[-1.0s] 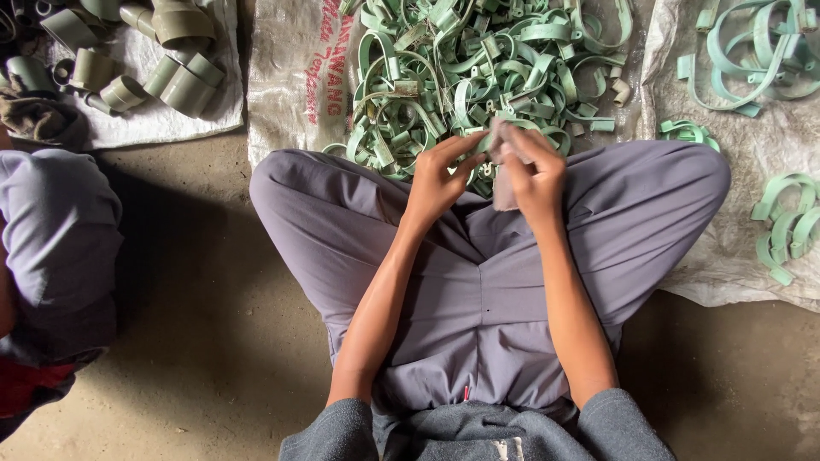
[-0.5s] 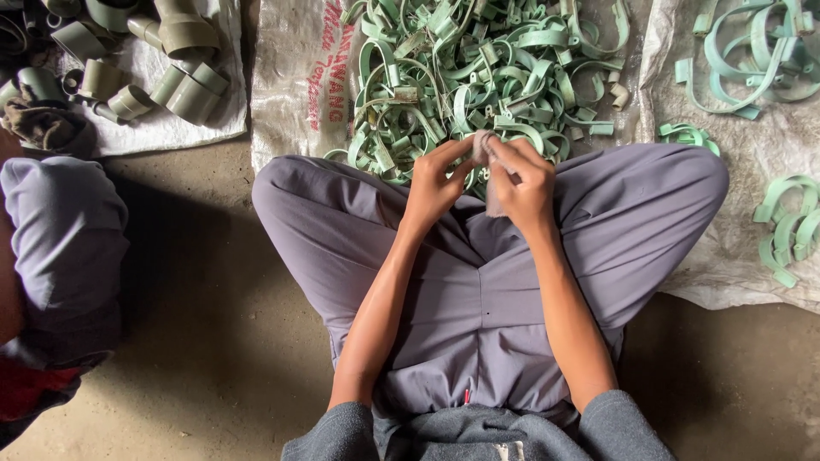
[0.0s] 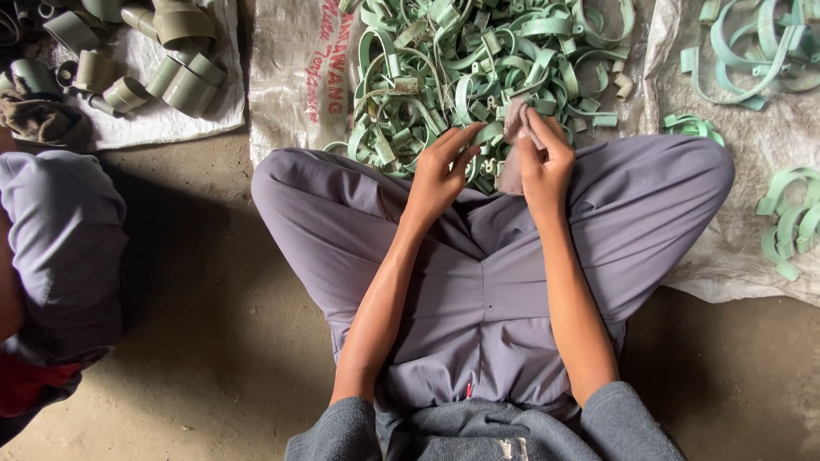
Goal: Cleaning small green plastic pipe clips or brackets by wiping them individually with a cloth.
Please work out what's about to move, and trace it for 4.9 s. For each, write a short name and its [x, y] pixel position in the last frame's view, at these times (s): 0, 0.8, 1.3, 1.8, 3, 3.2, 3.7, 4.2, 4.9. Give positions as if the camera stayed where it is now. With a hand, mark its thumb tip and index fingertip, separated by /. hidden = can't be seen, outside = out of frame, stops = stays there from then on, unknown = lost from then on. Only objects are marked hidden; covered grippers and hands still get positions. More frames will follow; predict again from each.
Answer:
grey-pink wiping cloth: [515, 143] [514, 140] [492, 140] [483, 146] [490, 148] [481, 159] [480, 155] [495, 147] [506, 145]
green plastic pipe clip: [491, 133] [489, 135] [478, 133] [472, 136] [477, 148] [471, 160] [469, 150] [481, 144] [483, 142]
left hand: [477, 146]/[486, 121] [481, 146]/[480, 124] [470, 141]/[470, 126] [472, 150]/[474, 137] [472, 156]/[481, 143] [472, 156]/[480, 154] [465, 159]/[477, 146] [472, 151]/[474, 137] [469, 150]/[474, 136]
right hand: [527, 135]/[528, 110] [519, 134]/[527, 106] [499, 146]/[481, 132] [490, 159]/[472, 149] [501, 162]/[492, 132] [491, 177]/[476, 153] [490, 172]/[479, 142] [509, 158]/[499, 134] [512, 163]/[498, 128]

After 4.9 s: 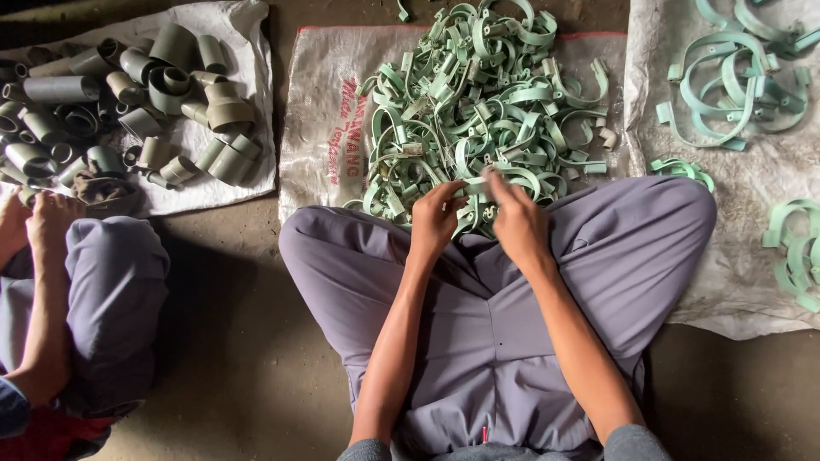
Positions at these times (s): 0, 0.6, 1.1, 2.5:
grey-pink wiping cloth: [493, 187] [478, 206] [502, 263] hidden
green plastic pipe clip: [474, 186] [465, 195] [475, 229] [618, 372]
left hand: [463, 194]/[465, 182] [460, 205]/[463, 188] [465, 229]/[474, 217] [584, 401]/[630, 402]
right hand: [501, 202]/[484, 173] [497, 213]/[464, 196] [499, 247]/[479, 225] unknown

